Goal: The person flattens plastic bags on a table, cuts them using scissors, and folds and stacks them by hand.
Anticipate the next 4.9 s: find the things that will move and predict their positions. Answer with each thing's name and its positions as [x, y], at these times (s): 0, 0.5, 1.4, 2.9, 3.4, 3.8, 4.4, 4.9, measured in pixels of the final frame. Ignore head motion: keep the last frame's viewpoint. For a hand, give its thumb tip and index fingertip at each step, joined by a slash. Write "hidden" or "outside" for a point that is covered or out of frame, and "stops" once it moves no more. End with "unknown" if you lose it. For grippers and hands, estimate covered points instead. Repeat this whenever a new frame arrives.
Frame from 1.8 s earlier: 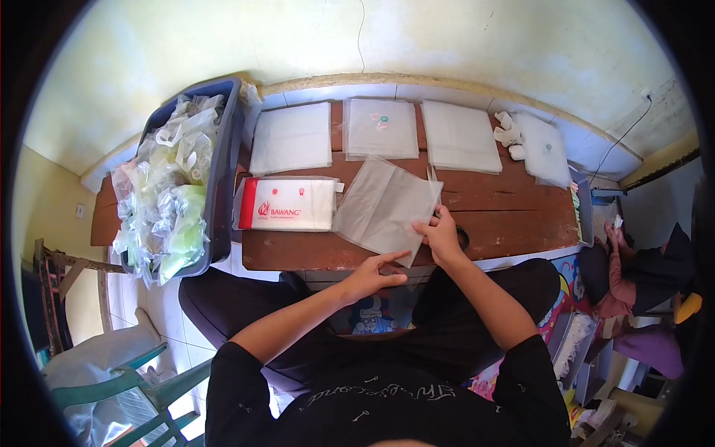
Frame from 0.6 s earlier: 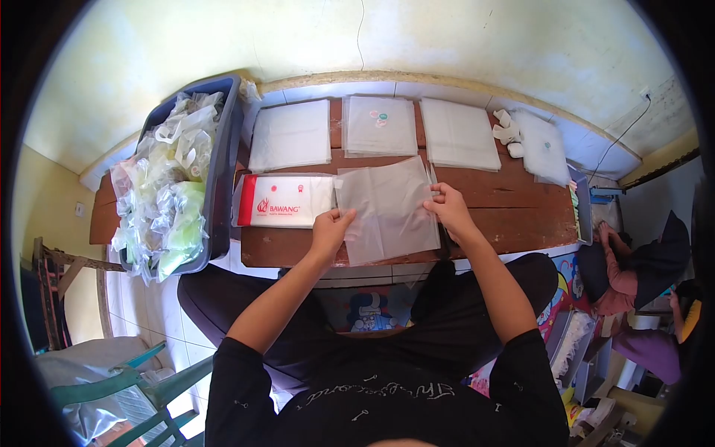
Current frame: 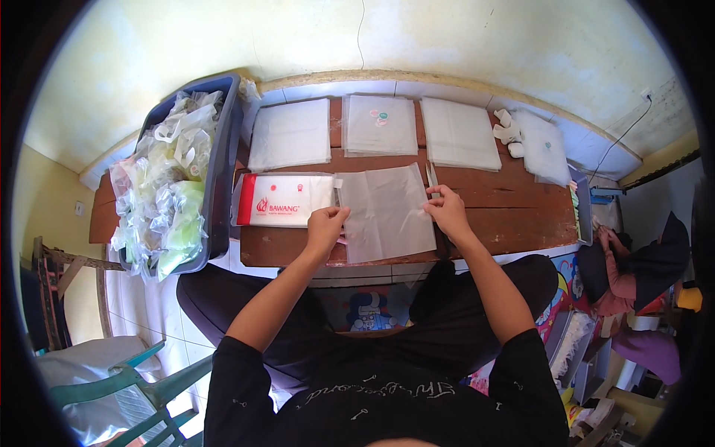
clear plastic bag: [387, 213] [390, 212] [390, 212] [382, 209] [385, 205] [391, 198] [382, 199] [379, 194]
left hand: [348, 209]/[350, 215] [352, 208]/[352, 212] [352, 209]/[351, 213] [344, 206]/[347, 212] [352, 203]/[352, 205] [356, 197]/[354, 200] [345, 195]/[344, 198] [342, 189]/[340, 190]
right hand: [424, 206]/[428, 194] [429, 205]/[432, 193] [428, 205]/[434, 192] [416, 210]/[423, 194] [421, 204]/[430, 187] [425, 193]/[433, 178] [418, 192]/[425, 174] [413, 185]/[417, 168]

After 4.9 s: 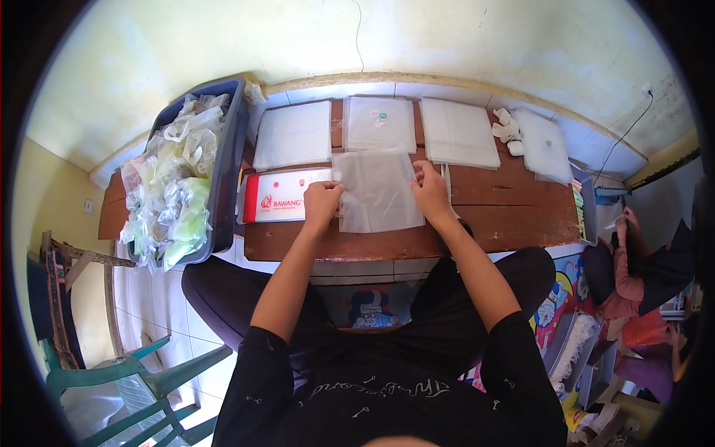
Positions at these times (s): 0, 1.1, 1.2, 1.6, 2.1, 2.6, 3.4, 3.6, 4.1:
left hand: [341, 186]/[339, 188] [337, 185]/[332, 191] [337, 185]/[332, 192] [358, 195]/[343, 178] [381, 196]/[371, 172] unknown

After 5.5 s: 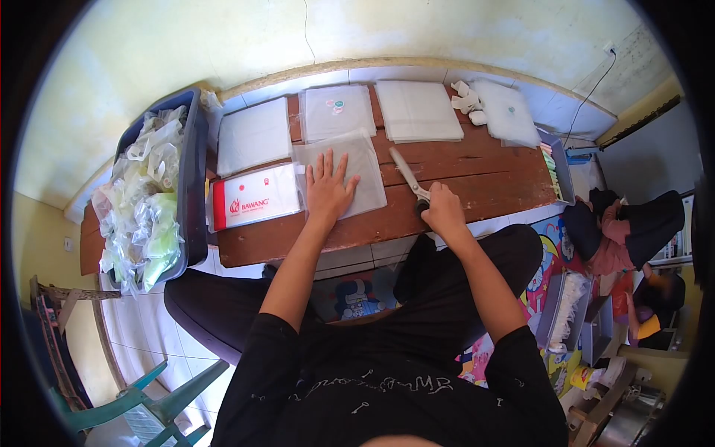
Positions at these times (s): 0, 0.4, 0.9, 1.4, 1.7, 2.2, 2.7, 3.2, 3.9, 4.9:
black-handled scissors: [417, 189] [421, 199] [424, 242] [422, 245] [421, 241] [407, 223] stops
right hand: [429, 210]/[434, 196] [425, 216]/[434, 202] [427, 262]/[439, 248] [422, 266]/[435, 251] [423, 260]/[435, 247] [411, 241]/[422, 229] [407, 237]/[419, 225] [409, 240]/[423, 228] [411, 232]/[423, 220] [415, 237]/[426, 226]

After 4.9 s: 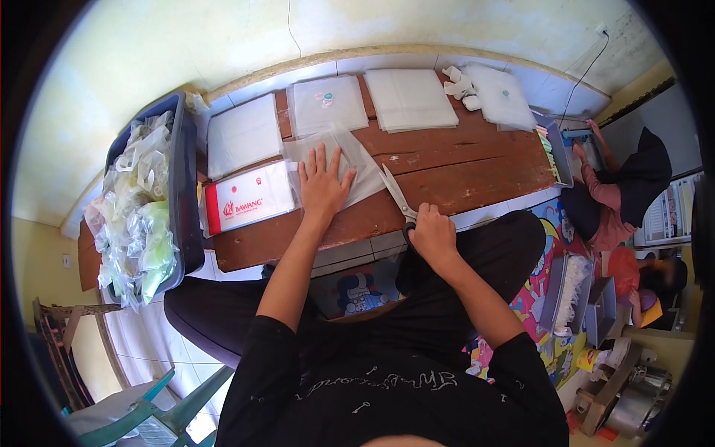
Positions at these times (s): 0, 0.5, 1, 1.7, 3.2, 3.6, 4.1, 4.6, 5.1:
black-handled scissors: [407, 210] [399, 199] [406, 208] [402, 200] [401, 197] [401, 196] [396, 190] [396, 184] [393, 172]
right hand: [415, 229]/[425, 216] [411, 211]/[417, 203] [417, 222]/[426, 212] [417, 209]/[421, 203] [415, 207]/[419, 201] [416, 207]/[420, 200] [410, 201]/[415, 193] [411, 194]/[415, 189] [409, 181]/[413, 176]

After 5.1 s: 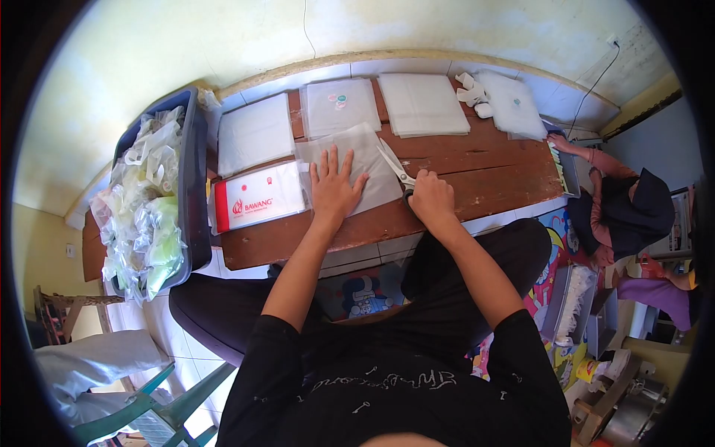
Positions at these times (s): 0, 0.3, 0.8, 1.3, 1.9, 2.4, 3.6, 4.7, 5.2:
clear plastic bag: hidden [351, 172] [349, 172] [352, 172] [355, 171] [350, 171] [339, 160] [347, 154] [415, 115]
black-handled scissors: [404, 178] [403, 169] [399, 158] [403, 131] [428, 159] [425, 166] stops
right hand: [420, 187]/[424, 182] [417, 182]/[422, 174] [414, 165]/[418, 160] [419, 136]/[422, 134] [434, 172]/[443, 164] [435, 177]/[437, 174] [382, 147]/[376, 148] [393, 142]/[384, 127] [439, 90]/[436, 82]

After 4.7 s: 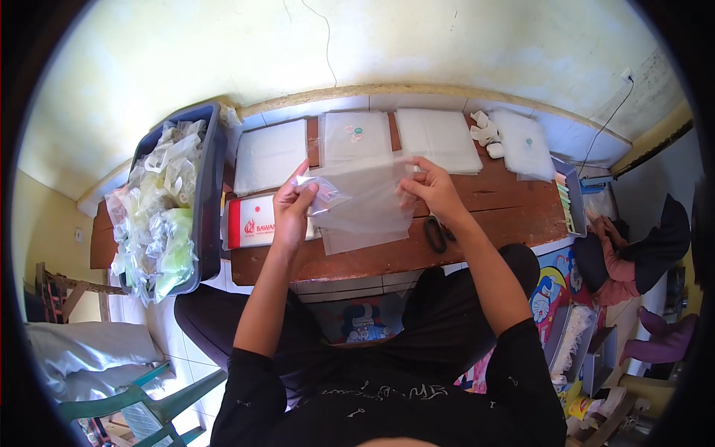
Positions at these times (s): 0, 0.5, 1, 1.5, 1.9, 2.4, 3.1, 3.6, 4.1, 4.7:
clear plastic bag: [357, 192] [427, 155] [439, 142] stops
clear plastic bag: [363, 219] [363, 219] [363, 219] [363, 219] [363, 219] [363, 219] [358, 205] [369, 201] [347, 181] [320, 175]
left hand: [313, 184]/[307, 159] [389, 157]/[390, 152] [404, 133]/[396, 127] [408, 147]/[404, 137] [398, 149]/[397, 141] [350, 206]/[349, 196] [357, 239]/[358, 232] [342, 209]/[342, 211] [293, 180]/[306, 184] [276, 174]/[275, 164]
right hand: [402, 184]/[395, 168] [452, 131]/[450, 122] [471, 157]/[473, 144] [475, 152]/[474, 145] [475, 150]/[479, 146] [385, 209]/[384, 197] [372, 232]/[373, 228] [400, 173]/[396, 172] [378, 192]/[374, 188] [349, 169]/[345, 167]

